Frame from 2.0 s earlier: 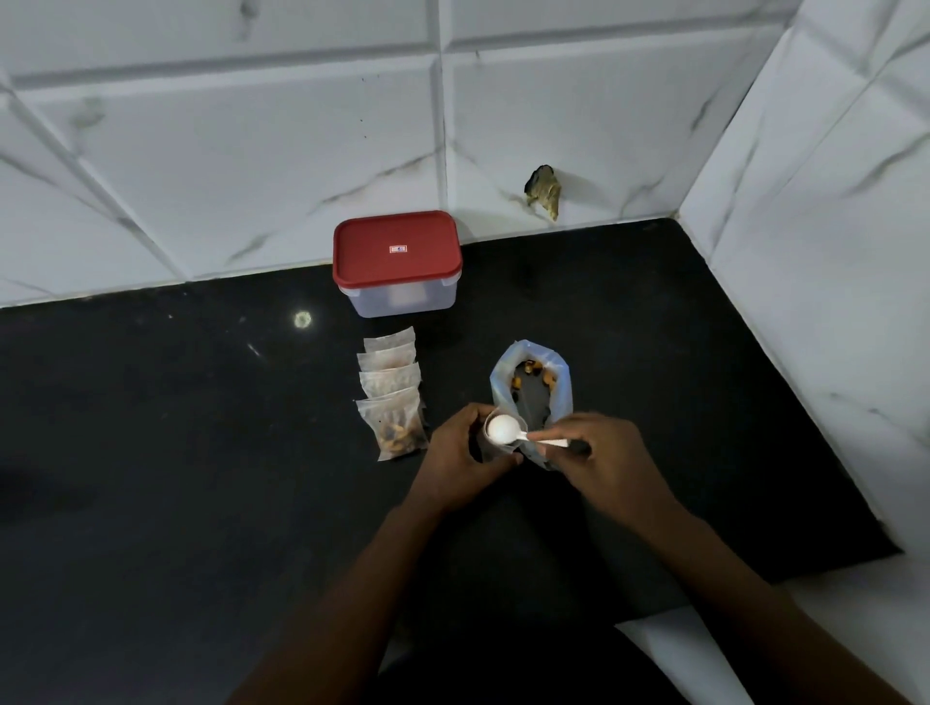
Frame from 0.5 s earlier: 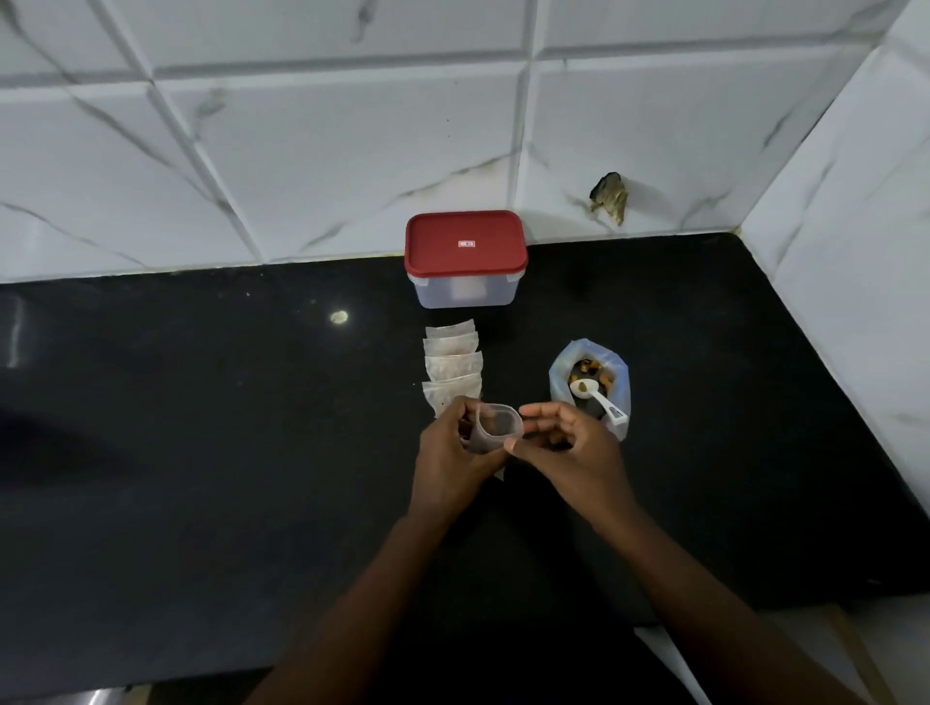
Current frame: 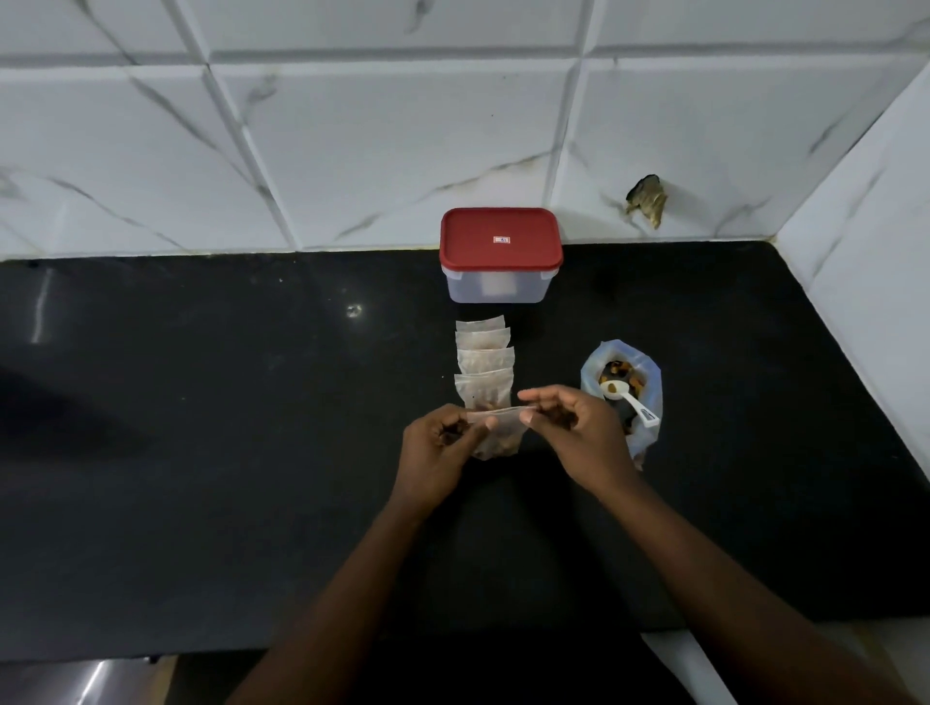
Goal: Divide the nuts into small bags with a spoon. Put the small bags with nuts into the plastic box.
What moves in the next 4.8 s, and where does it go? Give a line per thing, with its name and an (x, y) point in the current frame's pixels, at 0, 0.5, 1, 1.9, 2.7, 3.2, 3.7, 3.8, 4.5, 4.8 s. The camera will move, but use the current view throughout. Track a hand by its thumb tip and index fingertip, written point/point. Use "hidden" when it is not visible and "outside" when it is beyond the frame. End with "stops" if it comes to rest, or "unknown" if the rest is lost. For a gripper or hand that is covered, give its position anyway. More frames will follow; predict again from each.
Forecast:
white plastic measuring spoon: (629, 400) (629, 400) (629, 400) (629, 400) (634, 401) (654, 401) (658, 398) (659, 394) (662, 385) (651, 347)
small clear bag of nuts: (498, 433) (492, 430) (491, 419) stops
left hand: (488, 423)/(489, 427) (482, 418)/(484, 421) (467, 399)/(472, 399) (472, 390)/(471, 372) (611, 402)/(614, 393) (626, 391)/(620, 381) (623, 389)/(619, 382) (619, 387)/(616, 378) (615, 384)/(620, 381) (602, 373)/(609, 368)
right hand: (526, 416)/(522, 396) (516, 409)/(521, 391) (512, 391)/(522, 387) (523, 391)/(528, 377) (642, 421)/(654, 418) (692, 417)/(695, 408) (684, 414)/(688, 406) (685, 407)/(688, 400) (686, 398)/(693, 388) (683, 358)/(687, 346)

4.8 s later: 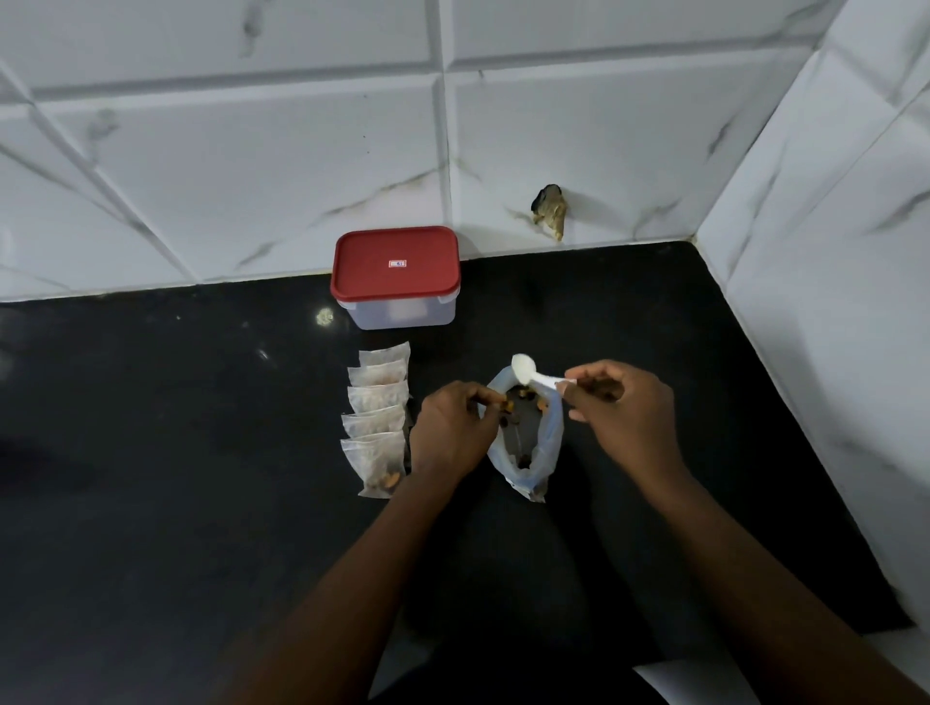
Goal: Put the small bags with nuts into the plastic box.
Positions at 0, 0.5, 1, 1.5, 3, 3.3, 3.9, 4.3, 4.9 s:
white plastic measuring spoon: (538, 376) (498, 293) (477, 296) stops
large zip bag of nuts with blue seal: (525, 432) (525, 432) (525, 432) (525, 432) (529, 430) (531, 424) (517, 410) (515, 402) (535, 403)
left hand: (494, 405)/(500, 400) (471, 379)/(477, 373) (471, 383)/(472, 374) (480, 413)/(490, 411) (499, 424)/(481, 406) (485, 444)/(487, 431) (461, 400)/(454, 388) (458, 390)/(466, 390) (472, 384)/(462, 381)
right hand: (565, 389)/(569, 376) (503, 303)/(503, 293) (490, 310)/(490, 305) (557, 401)/(560, 393) (550, 388)/(548, 377) (562, 389)/(562, 385) (567, 405)/(558, 408) (565, 408)/(558, 400) (593, 399)/(605, 396)

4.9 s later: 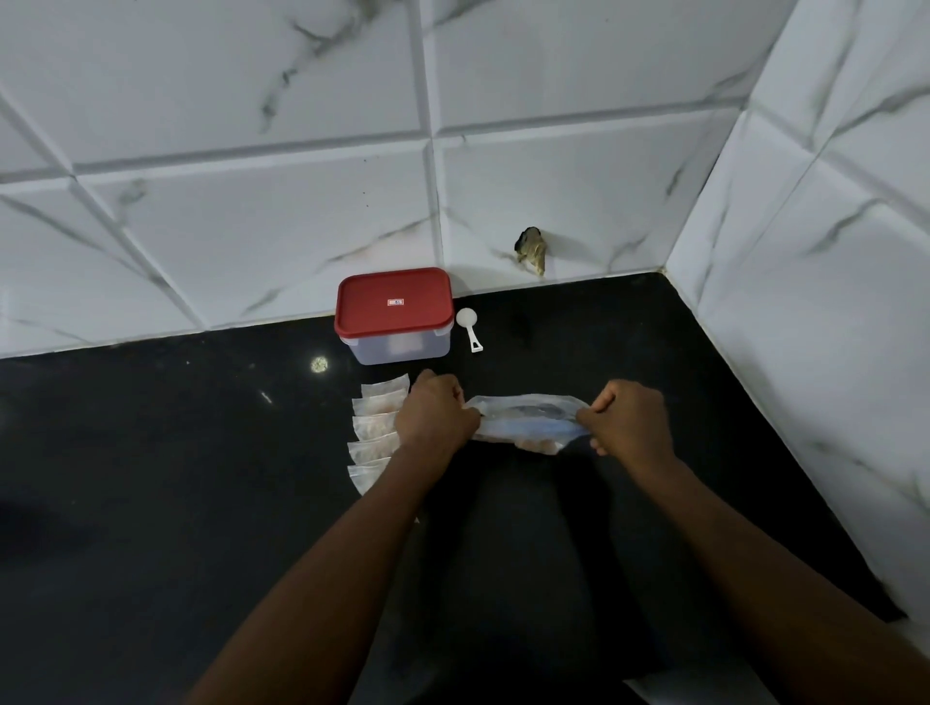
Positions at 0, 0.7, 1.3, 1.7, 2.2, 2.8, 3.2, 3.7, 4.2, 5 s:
large zip bag of nuts with blue seal: (529, 422) (523, 392) (521, 422) (520, 411) (522, 415) (516, 391) (514, 405) (501, 414) (501, 415) (535, 380)
left hand: (469, 407)/(460, 405) (465, 394)/(467, 394) (461, 407)/(470, 398) (464, 387)/(453, 391) (450, 383)/(455, 386) (457, 377)/(461, 363) (473, 369)/(473, 372) (473, 399)/(473, 364) (474, 385)/(481, 373) (458, 417)/(462, 406)
right hand: (582, 414)/(592, 410) (573, 383)/(561, 371) (579, 412)/(578, 395) (565, 390)/(577, 387) (579, 378)/(575, 377) (569, 391)/(567, 367) (547, 378)/(570, 354) (492, 354)/(490, 352) (474, 372)/(480, 363) (535, 306)/(539, 309)

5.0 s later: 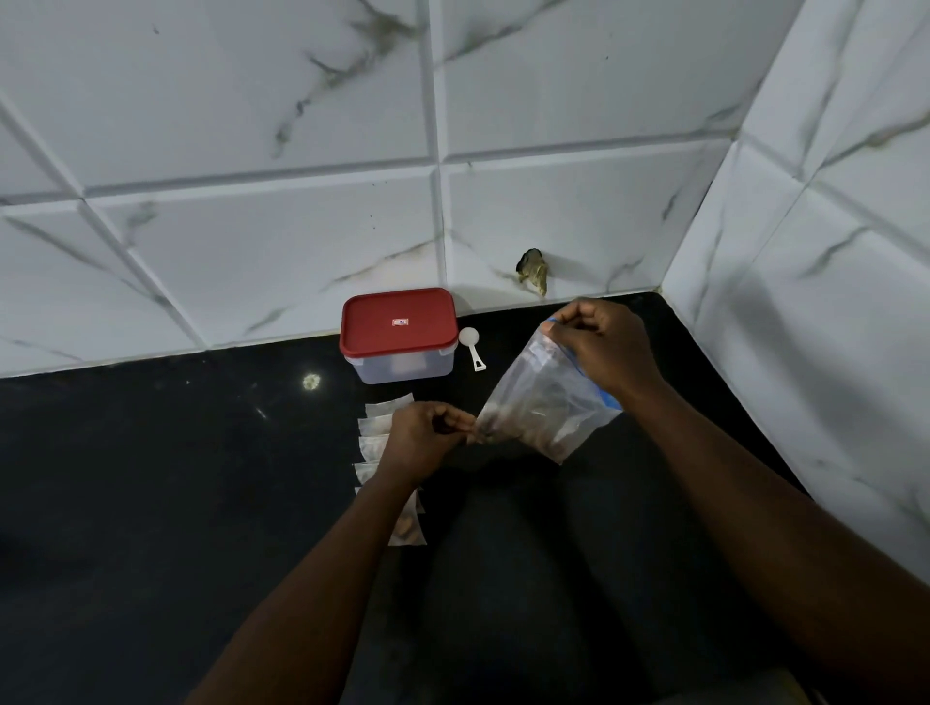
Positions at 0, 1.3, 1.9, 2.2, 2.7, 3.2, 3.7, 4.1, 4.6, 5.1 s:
large zip bag of nuts with blue seal: (543, 400) (520, 412) (508, 416) (505, 411) (503, 401) (503, 405) (515, 406) (524, 396) (532, 372) (530, 425)
left hand: (465, 437)/(469, 426) (499, 392)/(485, 331) (544, 381)/(546, 367) (530, 361)/(534, 355) (527, 341)/(533, 335) (525, 346)/(532, 333) (463, 398)/(463, 373) (473, 372)/(469, 366) (469, 350)/(475, 332) (477, 469)/(483, 461)
right hand: (544, 327)/(548, 330) (578, 411)/(573, 385) (559, 411)/(562, 372) (552, 412)/(551, 403) (550, 440)/(552, 421) (557, 418)/(555, 387) (573, 370)/(573, 345) (575, 364)/(576, 355) (584, 330)/(584, 322) (583, 471)/(577, 464)

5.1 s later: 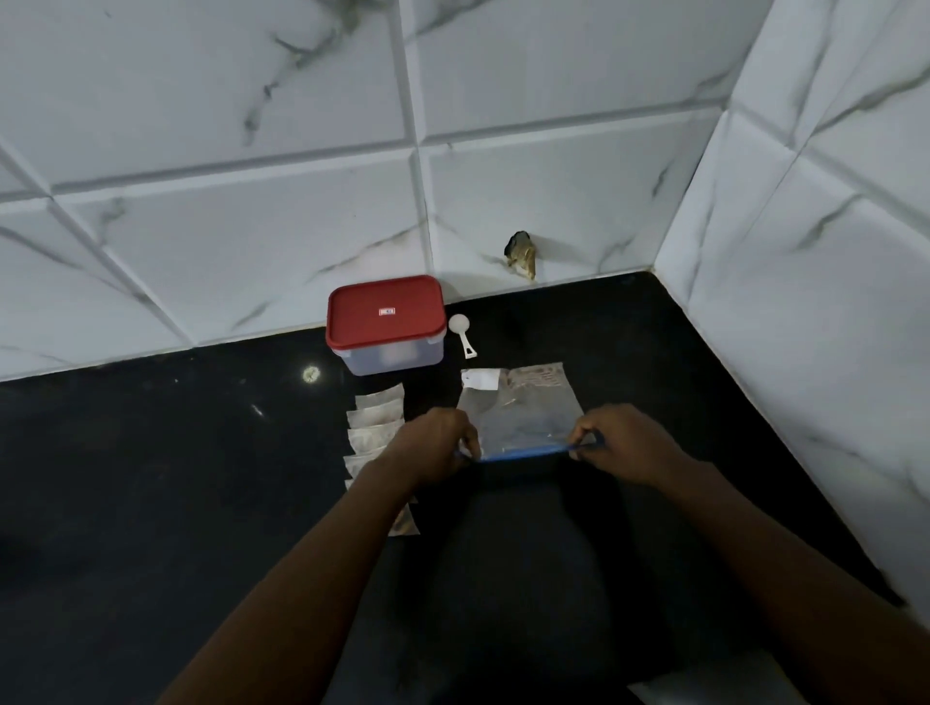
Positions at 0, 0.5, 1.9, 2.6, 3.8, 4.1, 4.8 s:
large zip bag of nuts with blue seal: (520, 411) (525, 439) (529, 452) (528, 445) (525, 438) (526, 434) (523, 425)
left hand: (468, 457)/(474, 449) (481, 482)/(483, 455) (472, 405)/(480, 375) (503, 503)/(504, 486) (490, 486)/(497, 467) (490, 464)/(494, 443) (495, 452)/(497, 433)
right hand: (575, 456)/(569, 448) (577, 472)/(576, 466) (563, 415)/(553, 377) (568, 497)/(561, 483) (570, 475)/(563, 476) (566, 460)/(564, 457) (558, 452)/(552, 441)

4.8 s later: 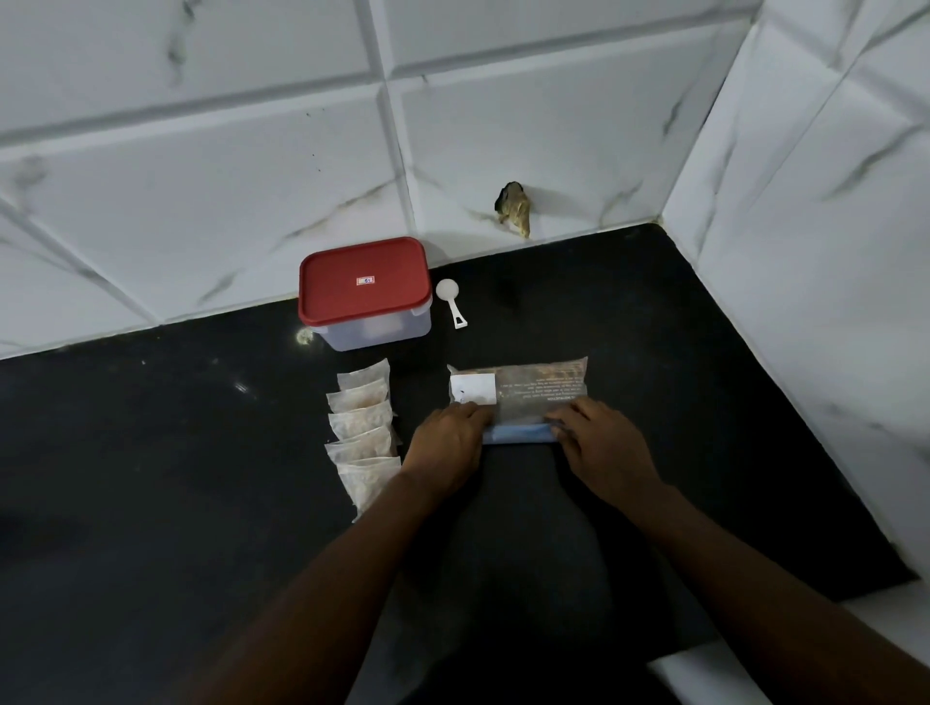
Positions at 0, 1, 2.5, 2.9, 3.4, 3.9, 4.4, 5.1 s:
large zip bag of nuts with blue seal: (519, 403) (518, 402) (524, 398) (530, 418) (532, 424) (529, 428) (534, 428) (617, 411)
left hand: (489, 432)/(491, 411) (491, 434)/(490, 404) (490, 409)/(493, 389) (495, 404)/(500, 396) (510, 435)/(510, 388) (509, 440)/(508, 390) (504, 431)/(514, 390) (609, 371)/(613, 351)
right hand: (556, 431)/(550, 418) (560, 420)/(552, 416) (569, 406)/(566, 393) (570, 403)/(557, 401) (557, 437)/(555, 407) (566, 445)/(559, 409) (575, 445)/(566, 413) (642, 426)/(639, 426)

